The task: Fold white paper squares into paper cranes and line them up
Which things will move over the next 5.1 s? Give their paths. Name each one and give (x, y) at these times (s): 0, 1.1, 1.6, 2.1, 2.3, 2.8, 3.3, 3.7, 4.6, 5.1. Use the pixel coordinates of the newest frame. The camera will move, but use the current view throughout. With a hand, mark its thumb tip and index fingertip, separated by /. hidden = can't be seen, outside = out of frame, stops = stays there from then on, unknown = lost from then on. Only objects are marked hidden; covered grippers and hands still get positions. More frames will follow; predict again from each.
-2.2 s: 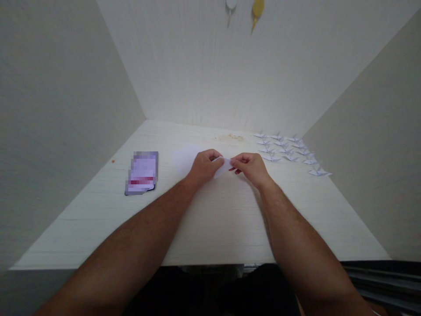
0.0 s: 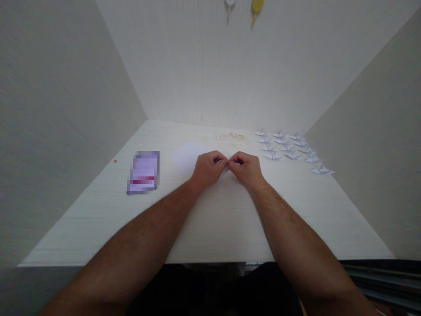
folded white paper square: (227, 169) (224, 162) (229, 156) (230, 164) (230, 167) (229, 168) (223, 169) stops
left hand: (226, 161)/(226, 163) (215, 156)/(217, 158) (224, 159)/(221, 159) (225, 164)/(224, 164) (224, 165)/(224, 167) (222, 164)/(220, 167) (219, 161)/(217, 164) (220, 161)/(217, 163) (226, 161)/(222, 165) (227, 163)/(223, 166)

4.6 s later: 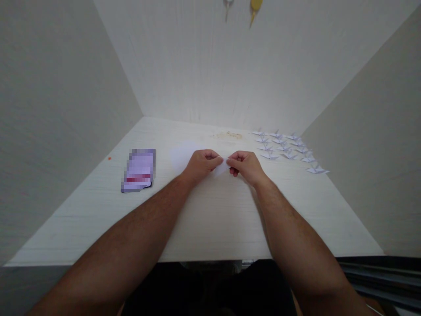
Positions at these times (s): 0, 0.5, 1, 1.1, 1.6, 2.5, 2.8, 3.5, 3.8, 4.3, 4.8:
left hand: (224, 159)/(220, 163) (225, 161)/(221, 164) (224, 161)/(220, 164) (224, 161)/(220, 163) (222, 160)/(217, 163) (224, 158)/(221, 162) (225, 159)/(222, 162) (233, 162)/(223, 166) (230, 164)/(221, 167) stops

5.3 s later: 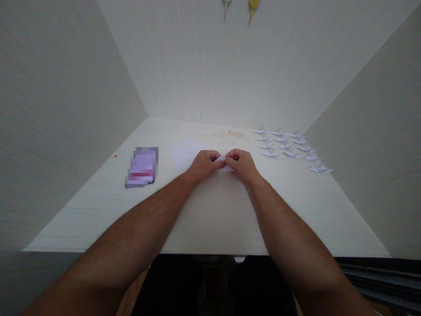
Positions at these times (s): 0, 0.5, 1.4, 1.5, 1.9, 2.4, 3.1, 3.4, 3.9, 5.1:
right hand: (225, 160)/(225, 161) (223, 160)/(224, 159) (224, 157)/(225, 158) (224, 157)/(226, 159) (225, 154)/(225, 157) (224, 153)/(227, 159) (228, 158)/(235, 169) (232, 161)/(233, 168) (230, 160)/(230, 164) (230, 160)/(231, 164)

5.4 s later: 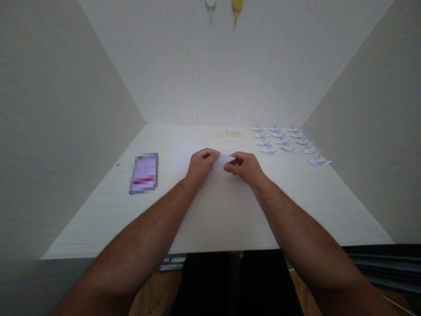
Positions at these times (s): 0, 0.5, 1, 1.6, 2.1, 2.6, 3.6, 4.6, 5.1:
left hand: (221, 154)/(220, 156) (223, 155)/(222, 154) (226, 160)/(226, 155) (225, 162)/(226, 153) (231, 166)/(228, 153) (229, 163)/(226, 153) (229, 155)/(227, 162) (226, 158)/(222, 157) (224, 156)/(219, 155)
right hand: (223, 167)/(226, 165) (224, 163)/(225, 165) (231, 162)/(234, 164) (229, 159)/(234, 164) (227, 159)/(232, 165) (228, 161)/(232, 163) (228, 165)/(227, 163) (231, 161)/(229, 157) (226, 161)/(229, 162)

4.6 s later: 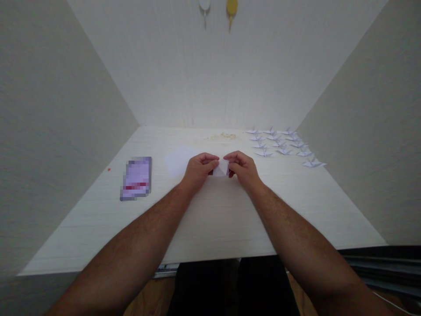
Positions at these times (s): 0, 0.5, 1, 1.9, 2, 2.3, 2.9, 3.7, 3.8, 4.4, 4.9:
folded white paper square: (222, 168) (219, 163) (216, 161) (216, 163) (216, 164) (218, 166) (218, 166) (217, 159) (217, 159) (222, 166) (223, 166)
left hand: (221, 161)/(218, 160) (220, 159)/(215, 158) (221, 163)/(216, 162) (221, 165)/(217, 167) (220, 164)/(217, 166) (219, 160)/(216, 162) (217, 158)/(216, 161) (219, 158)/(215, 160) (220, 158)/(216, 161) (225, 166)/(220, 170) (225, 166)/(221, 170)

